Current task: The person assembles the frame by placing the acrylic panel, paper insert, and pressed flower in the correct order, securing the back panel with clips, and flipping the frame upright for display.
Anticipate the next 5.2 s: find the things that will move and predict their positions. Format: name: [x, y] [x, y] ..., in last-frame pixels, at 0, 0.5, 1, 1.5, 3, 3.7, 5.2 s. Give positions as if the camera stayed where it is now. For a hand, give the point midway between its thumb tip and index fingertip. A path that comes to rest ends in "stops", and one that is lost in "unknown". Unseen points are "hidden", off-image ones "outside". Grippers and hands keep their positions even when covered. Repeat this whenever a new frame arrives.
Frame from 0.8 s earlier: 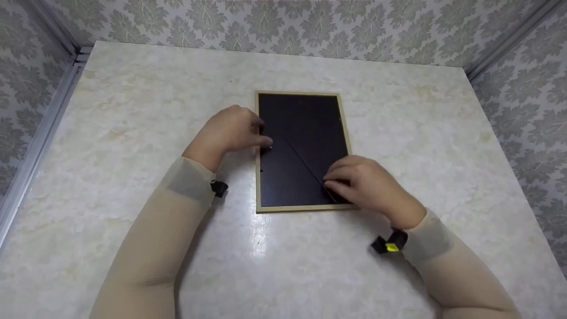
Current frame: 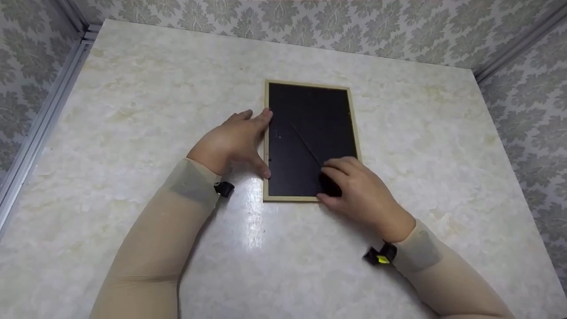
wooden picture frame with black stand: [311, 139] [311, 139] [311, 139] [311, 139] [314, 131] [328, 108] [337, 81]
left hand: [266, 142] [266, 142] [267, 143] [269, 142] [264, 113] [272, 102] [268, 85]
right hand: [315, 183] [318, 183] [318, 184] [320, 178] [336, 155] [347, 143] [352, 139]

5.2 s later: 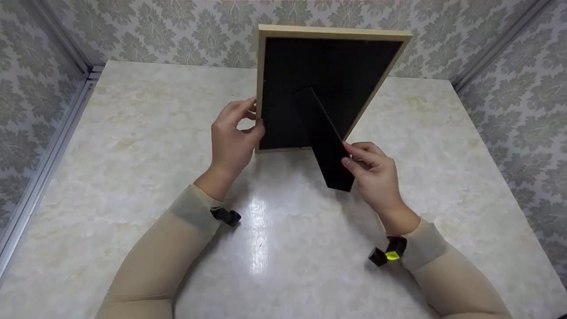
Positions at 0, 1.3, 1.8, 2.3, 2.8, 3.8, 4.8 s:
wooden picture frame with black stand: [317, 99] [315, 109] [315, 111] [316, 112] [319, 105] [331, 107] [327, 114]
left hand: [255, 108] [254, 116] [255, 116] [252, 114] [260, 123] [310, 159] [272, 97]
right hand: [337, 151] [327, 168] [343, 159] [409, 91] [407, 64] [372, 23] [387, 107]

